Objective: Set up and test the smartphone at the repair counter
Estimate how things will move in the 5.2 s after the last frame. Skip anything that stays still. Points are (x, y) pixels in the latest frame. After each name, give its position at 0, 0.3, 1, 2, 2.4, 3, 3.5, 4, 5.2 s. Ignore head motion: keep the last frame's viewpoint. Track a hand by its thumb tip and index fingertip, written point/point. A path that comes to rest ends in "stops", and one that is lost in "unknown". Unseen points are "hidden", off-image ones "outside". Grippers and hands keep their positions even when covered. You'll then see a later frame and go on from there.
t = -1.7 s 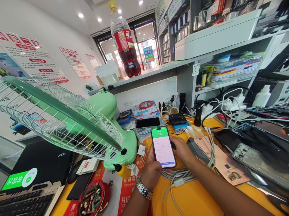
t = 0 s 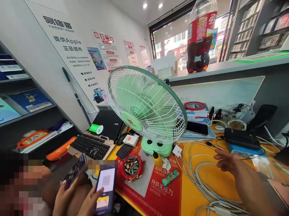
black smartphone with lit screen: (105, 190) (106, 183) (106, 170) (107, 169) (107, 168) (106, 170) (100, 175) (213, 173) (221, 165)
right hand: (233, 155)/(217, 155) (230, 154)/(215, 155) (227, 155)/(214, 155) (222, 156)/(210, 157) (221, 157)/(209, 155) (222, 157)/(211, 157) (225, 156)/(212, 156) unknown

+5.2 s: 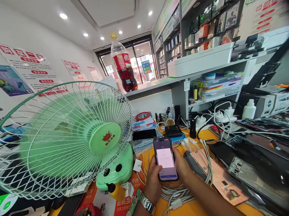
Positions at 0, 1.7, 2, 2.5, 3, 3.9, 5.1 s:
left hand: (162, 165)/(161, 152) (164, 170)/(163, 154) (165, 172)/(165, 155) (167, 175)/(165, 154) (167, 172)/(165, 153) (158, 156)/(164, 151) (154, 156)/(163, 152)
right hand: (170, 144)/(162, 151) (170, 145)/(163, 154) (170, 145)/(164, 153) (170, 146)/(164, 153) (171, 146)/(163, 153) (166, 134)/(165, 130) (173, 141)/(170, 151)

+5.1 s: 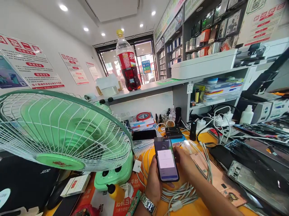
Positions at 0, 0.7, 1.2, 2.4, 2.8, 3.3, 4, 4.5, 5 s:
left hand: (155, 157)/(164, 153) (163, 163)/(163, 153) (165, 162)/(163, 153) (162, 161)/(161, 152) (159, 159)/(160, 151) (160, 159)/(161, 152) (160, 159)/(163, 153) (159, 158)/(163, 153) (154, 157)/(159, 150)
right hand: (175, 143)/(171, 153) (172, 146)/(163, 153) (173, 146)/(164, 153) unknown

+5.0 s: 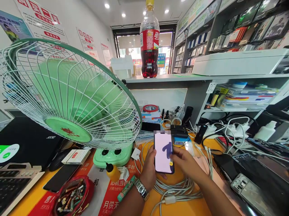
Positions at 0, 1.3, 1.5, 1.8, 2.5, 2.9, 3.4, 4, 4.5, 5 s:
black smartphone with lit screen: (163, 152) (158, 147) (158, 147) (158, 147) (159, 148) (158, 148) (162, 150) (167, 154) (165, 152) (167, 154)
left hand: (157, 149)/(161, 144) (151, 148)/(154, 141) (151, 148)/(155, 142) (152, 149)/(155, 141) (153, 148)/(156, 142) (152, 148)/(155, 142) (155, 149)/(159, 144) (160, 151)/(165, 146) (158, 150)/(164, 145) (158, 150)/(167, 147)
right hand: (169, 155)/(165, 154) (159, 165)/(163, 140) (165, 162)/(162, 141) (159, 163)/(164, 139) (165, 156)/(161, 143) (163, 159)/(161, 141) (166, 159)/(164, 145) (168, 155)/(167, 150) (165, 160)/(167, 145) (164, 161)/(169, 142)

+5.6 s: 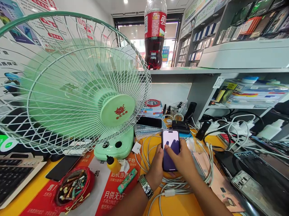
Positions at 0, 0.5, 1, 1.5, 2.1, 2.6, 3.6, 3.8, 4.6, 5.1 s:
black smartphone with lit screen: (171, 151) (165, 145) (179, 156) (178, 156) (172, 154) (174, 155) stops
left hand: (162, 147)/(169, 142) (155, 142)/(164, 139) (172, 157)/(179, 149) (170, 155)/(176, 147) (159, 145)/(171, 144) (161, 148)/(171, 146) (163, 149)/(171, 145) (163, 149)/(171, 146) (162, 148)/(170, 144) unknown
right hand: (166, 146)/(172, 142) (161, 160)/(170, 135) (178, 137)/(179, 139) (183, 137)/(180, 138) (179, 141)/(174, 136) (179, 141)/(178, 140) (177, 143)/(178, 140) (176, 145)/(177, 139) (175, 144)/(177, 133) (175, 143)/(180, 137)

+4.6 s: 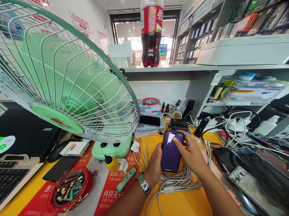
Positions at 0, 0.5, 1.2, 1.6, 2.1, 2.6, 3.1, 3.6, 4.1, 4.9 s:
black smartphone with lit screen: (172, 152) (174, 152) (175, 153) (174, 153) (167, 148) (162, 144) (159, 142) (158, 142) (162, 145) (162, 145)
right hand: (173, 142)/(175, 131) (173, 141)/(179, 135) (175, 139)/(180, 136) (174, 141)/(178, 135) (166, 151)/(176, 128) (166, 155)/(169, 131) (167, 158)/(166, 133) (168, 153)/(166, 134) (172, 140)/(166, 139) (170, 142)/(163, 142)

